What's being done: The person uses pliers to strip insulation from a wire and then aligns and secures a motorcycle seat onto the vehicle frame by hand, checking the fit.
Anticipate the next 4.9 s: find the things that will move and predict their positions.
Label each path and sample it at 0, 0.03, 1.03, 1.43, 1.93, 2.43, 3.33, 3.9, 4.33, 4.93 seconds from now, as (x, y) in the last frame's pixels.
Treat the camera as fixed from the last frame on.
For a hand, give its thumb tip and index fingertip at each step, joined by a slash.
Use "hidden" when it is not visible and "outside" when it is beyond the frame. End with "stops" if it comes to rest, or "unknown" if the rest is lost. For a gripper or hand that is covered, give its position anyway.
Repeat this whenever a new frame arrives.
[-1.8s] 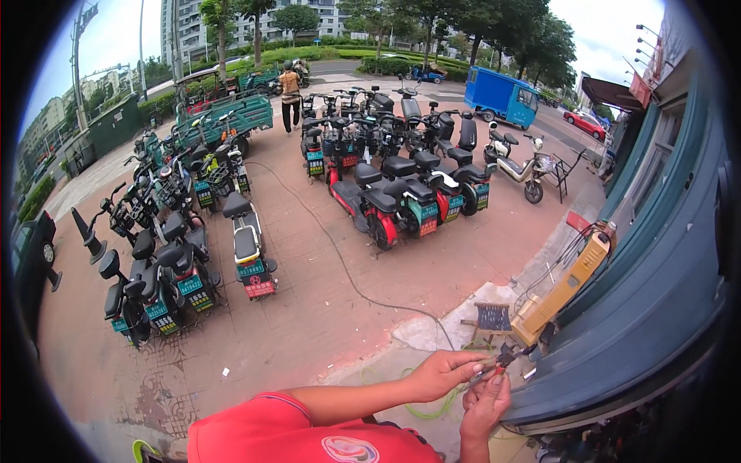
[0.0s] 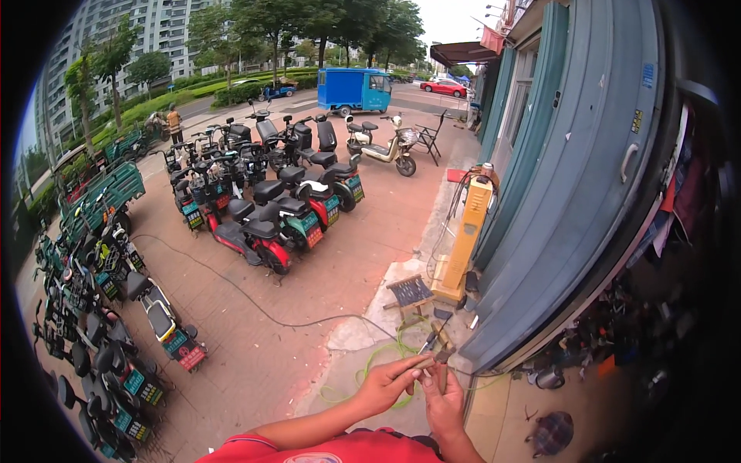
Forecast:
cutting pliers with red and tan handles: (438, 365) (437, 366) (543, 372) (589, 409) outside outside (627, 456) outside outside outside
left hand: (419, 374)/(427, 357) (419, 375)/(426, 357) (378, 395)/(378, 390) (424, 423)/(423, 418) (410, 424)/(407, 423) (496, 401)/(491, 402) (632, 413)/(628, 416) (621, 436)/(618, 436) (616, 441)/(607, 449) (626, 442)/(617, 453)
right hand: (430, 377)/(428, 362) (429, 379)/(425, 364) (540, 377)/(526, 364) (585, 412)/(568, 414) outside/(572, 462) outside (630, 451)/(623, 452) outside/(612, 462) outside (610, 461)/(608, 462)

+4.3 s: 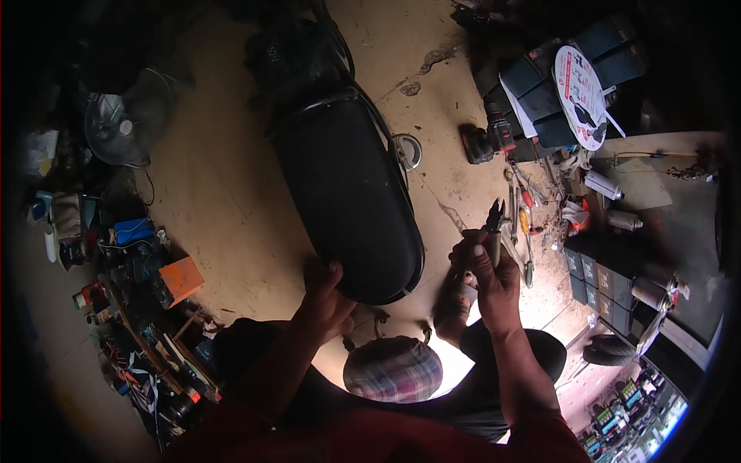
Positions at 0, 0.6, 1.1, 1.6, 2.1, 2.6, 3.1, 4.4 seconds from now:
cutting pliers with red and tan handles: (491, 231) (484, 297) (462, 297) (429, 268) (417, 260) (404, 254) (408, 257) (420, 278)
black padded scooter seat: (347, 197) (353, 174) (345, 164) (340, 171) (342, 180) (343, 190) (349, 196) (355, 223)
left hand: (330, 261)/(360, 245) (322, 249)/(368, 209) (361, 232)/(376, 221) (370, 226)/(374, 217) (365, 227)/(369, 221) (364, 229)/(368, 222) (362, 226)/(370, 223) (402, 263)/(403, 255)
right hand: (478, 244)/(466, 234) (472, 310)/(462, 293) (433, 321)/(448, 309) (423, 288)/(427, 272) (423, 273)/(433, 251) (416, 267)/(425, 246) (405, 267)/(417, 258) (412, 296)/(423, 283)

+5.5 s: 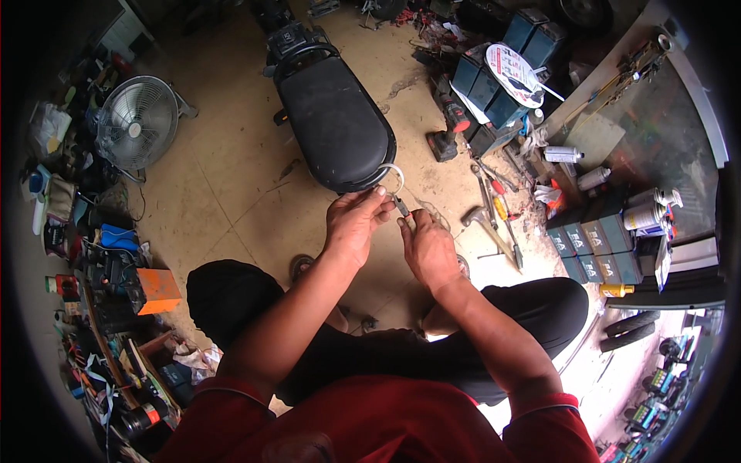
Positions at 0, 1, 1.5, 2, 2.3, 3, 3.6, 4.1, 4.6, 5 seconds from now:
cutting pliers with red and tan handles: (406, 215) (409, 214) (442, 191) (425, 178) (440, 177) (472, 175) (499, 164) (632, 385) (626, 232) (429, 124)
short white wire: (397, 174) (400, 172) (400, 174) (391, 176) (360, 203) (436, 189) (454, 180) (625, 356) hidden hidden
left hand: (382, 189)/(380, 188) (385, 189)/(384, 187) (382, 192)/(383, 193) (359, 186)/(360, 183) (365, 219)/(369, 224) (384, 201)/(391, 190) (359, 179)/(361, 157) (306, 144)/(301, 119) (357, 163)/(336, 103) (361, 187)/(340, 110)
right hand: (403, 223)/(415, 220) (401, 220)/(409, 225) (421, 198)/(420, 200) (402, 194)/(403, 184) (413, 190)/(414, 183) (444, 186)/(439, 187) (480, 173)/(479, 177) (631, 379)/(617, 381) (615, 226)/(608, 235) (417, 133)/(412, 142)

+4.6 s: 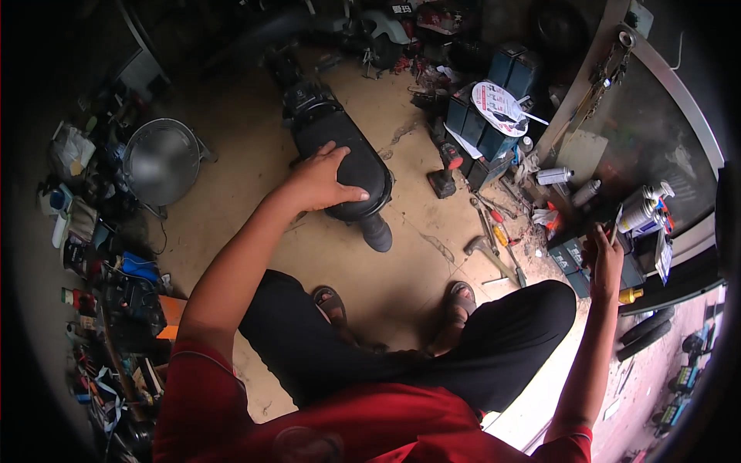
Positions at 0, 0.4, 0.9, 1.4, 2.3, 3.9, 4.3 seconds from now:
cutting pliers with red and tan handles: (613, 231) (419, 161) (416, 180) (379, 191) (437, 158) (508, 233) (444, 291)
black padded scooter seat: (344, 166) (343, 162) (346, 160) (345, 164) (350, 168) (357, 158) (362, 156)
left hand: (362, 198)/(343, 150) (366, 219)/(346, 155) (358, 210)/(348, 164) (334, 158)/(328, 160) (357, 145)/(352, 121) (381, 166)/(385, 166) (374, 170)/(378, 171)
right hand: (601, 229)/(595, 238) (409, 170)/(407, 179) (397, 186)/(395, 191) (385, 204)/(392, 174) (438, 161)/(430, 163) (502, 242)/(500, 236) (448, 298)/(449, 291)

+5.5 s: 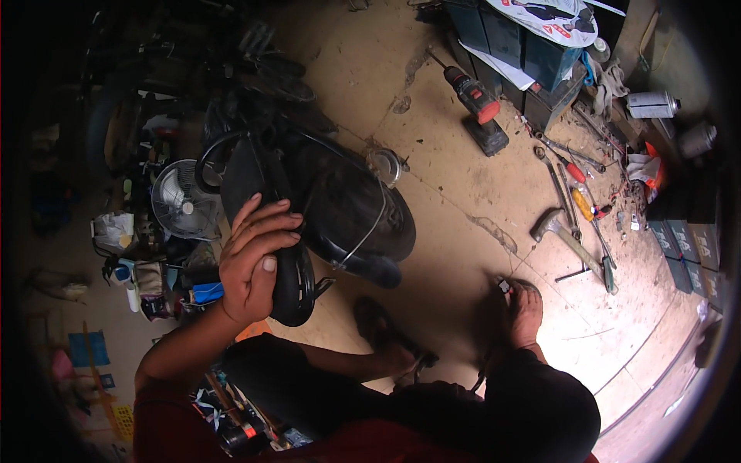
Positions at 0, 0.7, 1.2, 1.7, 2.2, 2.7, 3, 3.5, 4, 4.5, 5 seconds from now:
cutting pliers with red and tan handles: (506, 289) (570, 236) (579, 220) (602, 231) stops
green-handled screwdriver: (607, 266) (607, 266) (607, 266) (607, 266) (607, 266) (607, 266) (607, 266) (645, 241) (650, 257) (552, 284) (543, 275)
black padded scooter seat: (264, 220) (270, 241) (267, 233) (271, 227) (273, 224) (275, 234) (274, 239) (272, 233) (276, 221) stops
left hand: (270, 254)/(291, 240) (260, 254)/(281, 236) (266, 253)/(285, 239) (265, 256)/(283, 242) (268, 252)/(288, 235) (252, 253)/(269, 228) (264, 255)/(279, 231) (272, 258)/(288, 237) stops
right hand: (509, 295)/(516, 282) (563, 249)/(575, 229) (584, 234)/(584, 208) (554, 269)/(567, 249) (512, 318)/(523, 298) (516, 316)/(520, 295) (512, 313)/(521, 296) (646, 255)/(650, 238) (649, 261)/(653, 256) (551, 291)/(562, 280) (538, 281)/(545, 270)

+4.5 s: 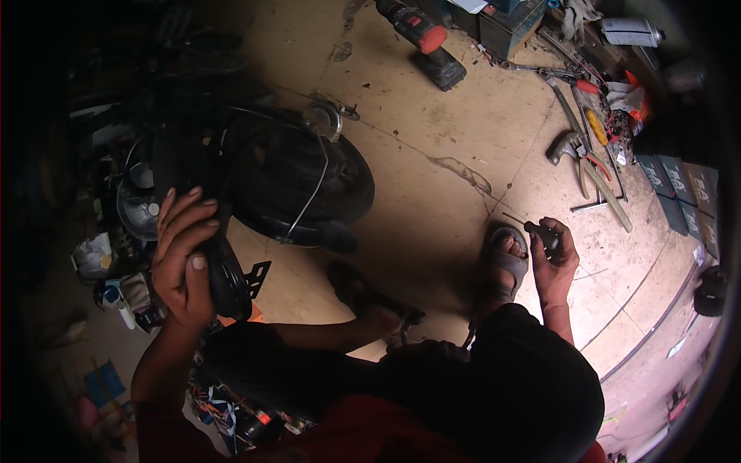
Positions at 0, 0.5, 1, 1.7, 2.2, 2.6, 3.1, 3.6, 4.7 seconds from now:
green-handled screwdriver: (536, 230) (526, 217) (546, 198) (535, 182) (462, 204) (692, 182) hidden hidden hidden
black padded scooter seat: (197, 220) (197, 215) (198, 214) (196, 210) (183, 234) (185, 244) (190, 233) (219, 181) (231, 164)
left hand: (196, 253)/(214, 226) (196, 255)/(212, 226) (192, 254)/(211, 225) (199, 251)/(214, 225) (212, 246)/(221, 219) (190, 224)/(191, 203) (168, 229)/(167, 208) (188, 209)/(196, 196) (209, 191)/(220, 171)
right hand: (536, 235)/(547, 222) (519, 224)/(526, 212) (519, 198)/(518, 195) (506, 194)/(507, 194) (460, 188)/(458, 182) (572, 119)/(558, 103) (520, 238)/(514, 196) (597, 104)/(577, 86) (417, 190)/(432, 152)

